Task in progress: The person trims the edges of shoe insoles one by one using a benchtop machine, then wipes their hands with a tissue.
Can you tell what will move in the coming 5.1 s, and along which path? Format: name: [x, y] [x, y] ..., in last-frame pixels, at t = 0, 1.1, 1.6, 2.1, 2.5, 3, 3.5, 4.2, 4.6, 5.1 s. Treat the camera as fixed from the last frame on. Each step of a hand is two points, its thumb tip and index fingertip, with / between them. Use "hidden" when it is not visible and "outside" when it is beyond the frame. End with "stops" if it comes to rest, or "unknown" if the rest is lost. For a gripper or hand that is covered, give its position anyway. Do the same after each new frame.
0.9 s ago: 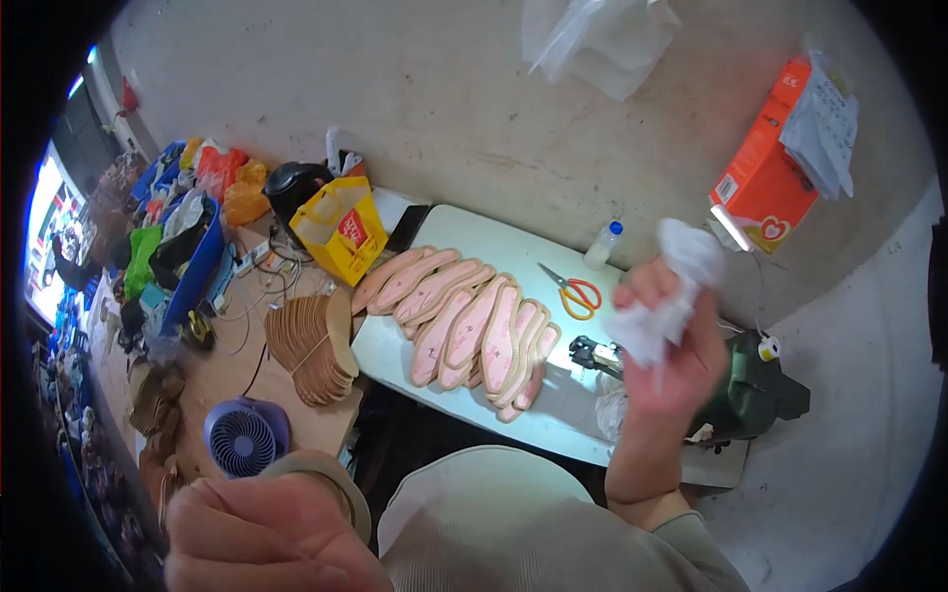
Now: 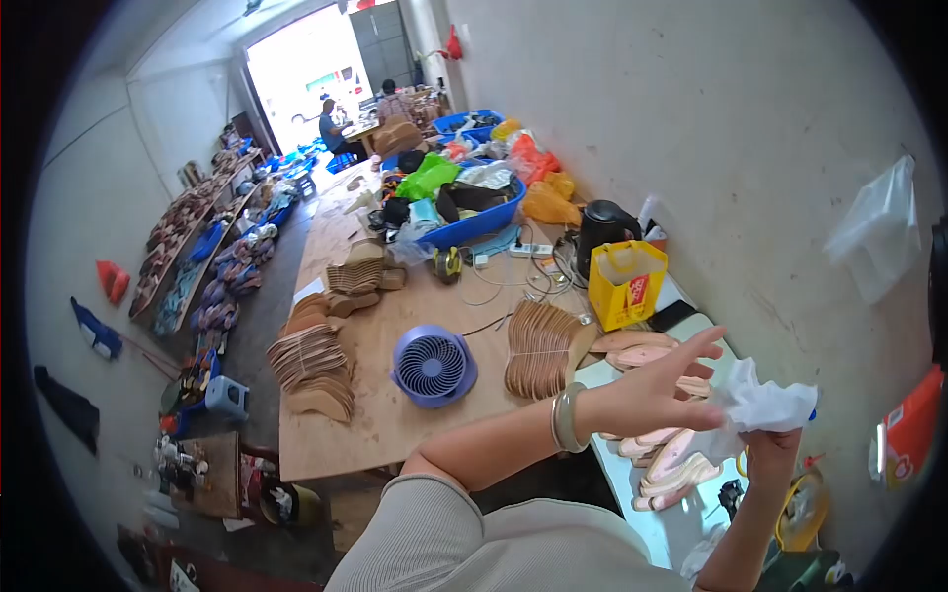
white tissue: [755, 406] outside outside hidden outside hidden hidden hidden hidden hidden

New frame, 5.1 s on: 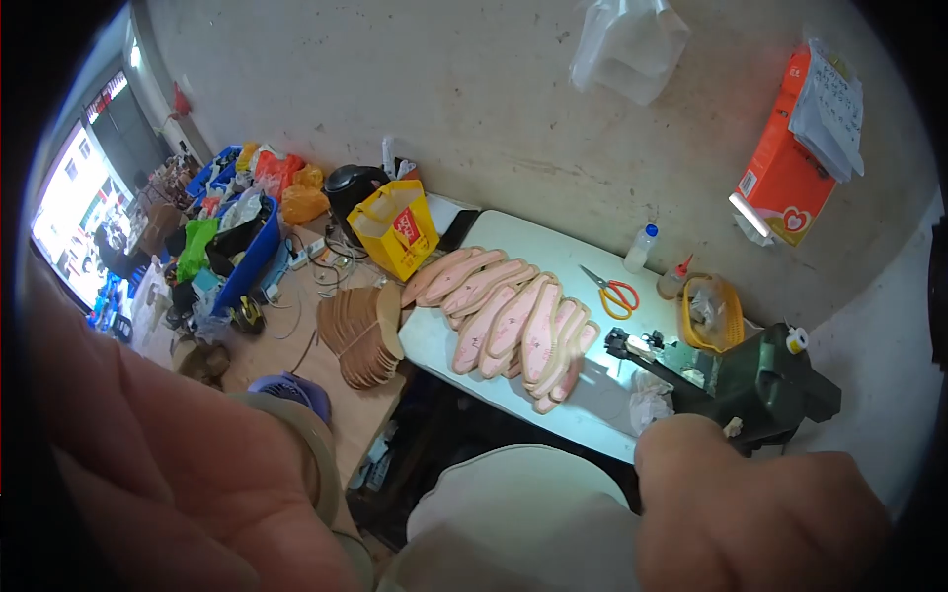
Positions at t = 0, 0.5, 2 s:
left hand: [184, 448]/[143, 408] [182, 420]/[139, 395] [430, 266]/[433, 263]
right hand: [773, 567]/[784, 566] [773, 573]/[786, 574] [574, 378]/[595, 371]

